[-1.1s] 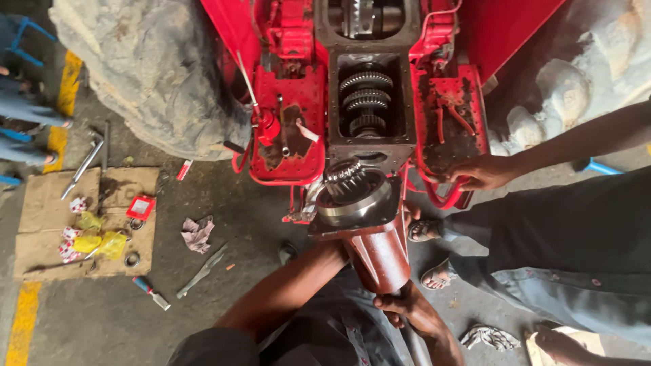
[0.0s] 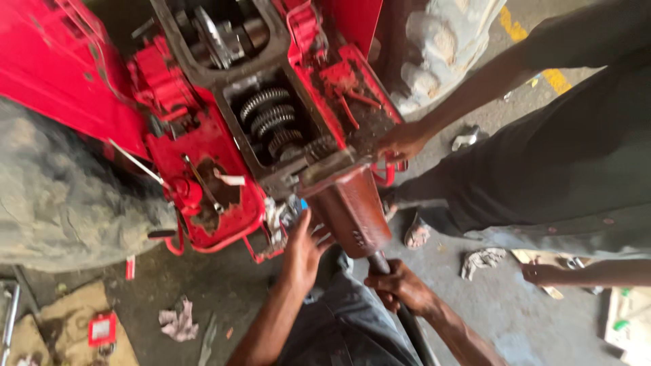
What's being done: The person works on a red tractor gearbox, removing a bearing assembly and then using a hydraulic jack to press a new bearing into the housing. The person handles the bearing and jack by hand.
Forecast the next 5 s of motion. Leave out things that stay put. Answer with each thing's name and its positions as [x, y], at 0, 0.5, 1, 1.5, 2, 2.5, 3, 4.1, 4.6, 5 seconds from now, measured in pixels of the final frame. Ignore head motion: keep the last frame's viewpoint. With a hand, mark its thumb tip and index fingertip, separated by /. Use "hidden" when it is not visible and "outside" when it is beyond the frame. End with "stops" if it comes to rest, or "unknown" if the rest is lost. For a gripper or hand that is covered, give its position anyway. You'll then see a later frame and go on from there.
red-brown bearing housing with gear and shaft: [344, 203] [335, 214] [342, 227] [355, 241] [360, 274] [366, 286] [372, 270] [335, 237] [338, 246] [338, 244]
left hand: [308, 215]/[322, 208] [320, 217]/[338, 209] [311, 224]/[335, 212] [326, 244]/[348, 234] [331, 271]/[352, 263] [344, 283]/[355, 278] [352, 275]/[360, 277] [310, 231]/[330, 226] [310, 239]/[330, 232] [312, 240]/[335, 235]
right hand: [366, 279]/[382, 287] [375, 277]/[372, 274] [382, 286]/[380, 279] [370, 305]/[371, 295] [374, 329]/[385, 318] [382, 337]/[374, 329] [375, 311]/[376, 308] [345, 282]/[355, 288] [346, 288]/[356, 287] [338, 270]/[342, 267]

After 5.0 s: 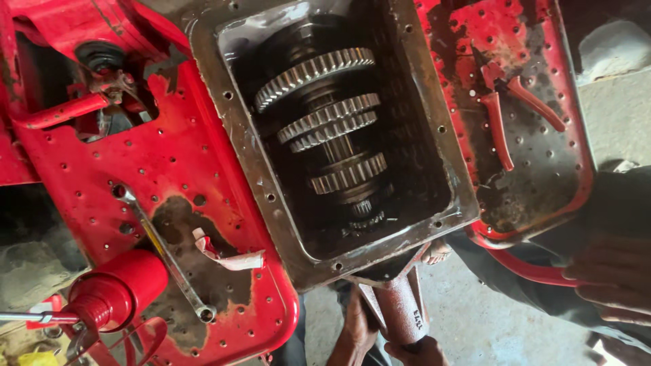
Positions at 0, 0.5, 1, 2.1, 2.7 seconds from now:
red-brown bearing housing with gear and shaft: [389, 285] [389, 288] [389, 296] [384, 301] [388, 296]
right hand: [390, 333]/[389, 315] [601, 325]/[574, 296] [621, 334]/[588, 304] [425, 344]/[421, 318] [394, 364]/outside

